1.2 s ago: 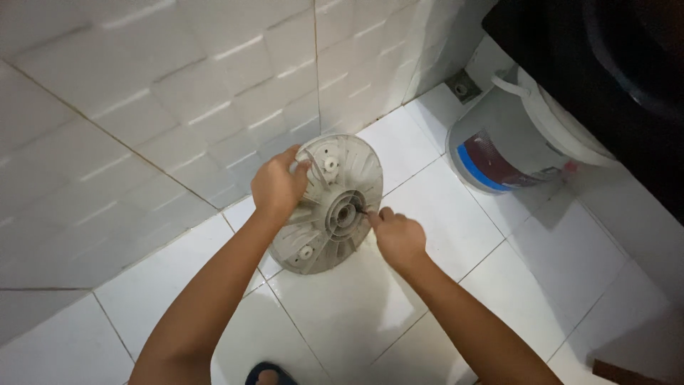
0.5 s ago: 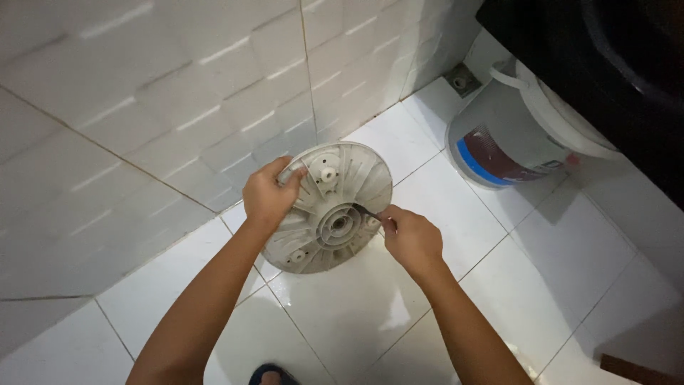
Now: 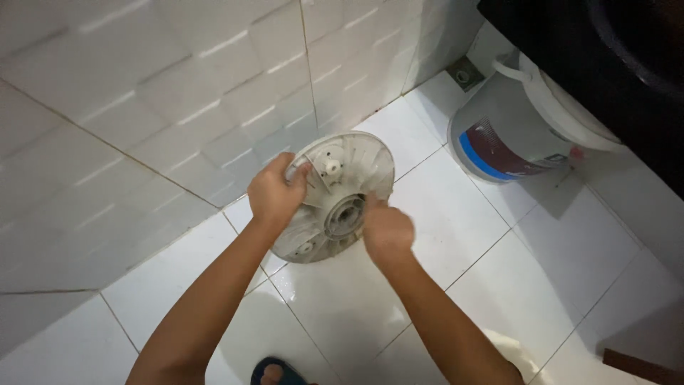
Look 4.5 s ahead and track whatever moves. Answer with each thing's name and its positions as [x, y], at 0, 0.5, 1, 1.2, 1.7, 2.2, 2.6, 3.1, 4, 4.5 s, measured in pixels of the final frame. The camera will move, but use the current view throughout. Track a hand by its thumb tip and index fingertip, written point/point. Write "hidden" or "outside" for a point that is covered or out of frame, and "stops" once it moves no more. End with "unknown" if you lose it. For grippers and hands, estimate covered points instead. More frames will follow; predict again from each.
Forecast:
round gray washing machine pulsator: [331, 198] [325, 205] [324, 209] [324, 209] [324, 204] [319, 205] [318, 204] [315, 204] stops
small dark toothbrush: [374, 211] [370, 208] [387, 223] [377, 222] [363, 213] [358, 235] [370, 220] [354, 239] [342, 237] [352, 240]
left hand: [309, 165]/[292, 157] [303, 166]/[289, 157] [298, 169]/[284, 164] [300, 169]/[285, 163] [299, 168]/[285, 165] [293, 166]/[278, 160] [291, 165]/[275, 160] [288, 165]/[272, 159] [287, 166]/[272, 160] [282, 170]/[266, 163]
right hand: [377, 218]/[378, 196] [380, 219]/[381, 211] [398, 230]/[399, 232] [384, 228]/[386, 231] [371, 222]/[376, 222] [365, 240]/[369, 241] [376, 227]/[383, 231] [362, 244]/[363, 244] [346, 242]/[352, 244] [358, 243]/[368, 247]

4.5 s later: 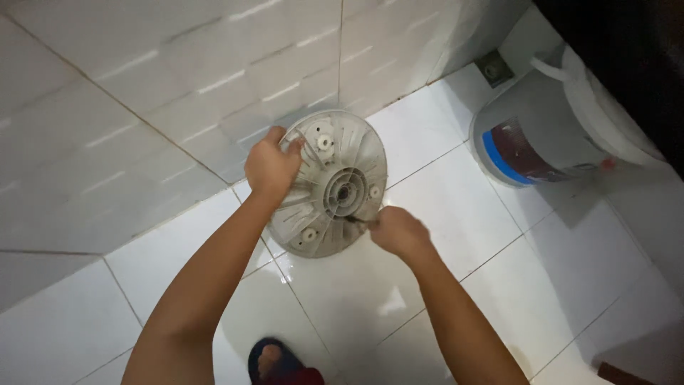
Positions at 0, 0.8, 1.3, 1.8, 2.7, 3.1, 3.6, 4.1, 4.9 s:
round gray washing machine pulsator: [328, 184] [333, 183] [330, 185] [329, 190] [328, 197] [327, 204] [328, 204] [324, 203] [340, 209]
small dark toothbrush: [364, 222] [360, 215] [368, 215] [376, 214] [375, 209] [375, 211] [373, 213] [360, 213] [374, 209]
left hand: [301, 142]/[284, 133] [305, 139]/[289, 131] [306, 139]/[290, 130] [304, 145]/[286, 135] [297, 151]/[282, 143] [304, 154]/[292, 148] [304, 154]/[288, 146] [297, 154]/[283, 146] [341, 238]/[322, 171]
right hand: [370, 227]/[379, 231] [371, 227]/[377, 222] [368, 226]/[376, 226] [380, 217]/[395, 225] [385, 225]/[392, 227] [370, 228]/[374, 223] [381, 225]/[380, 226] [377, 221]/[379, 221] [382, 216]/[370, 204]

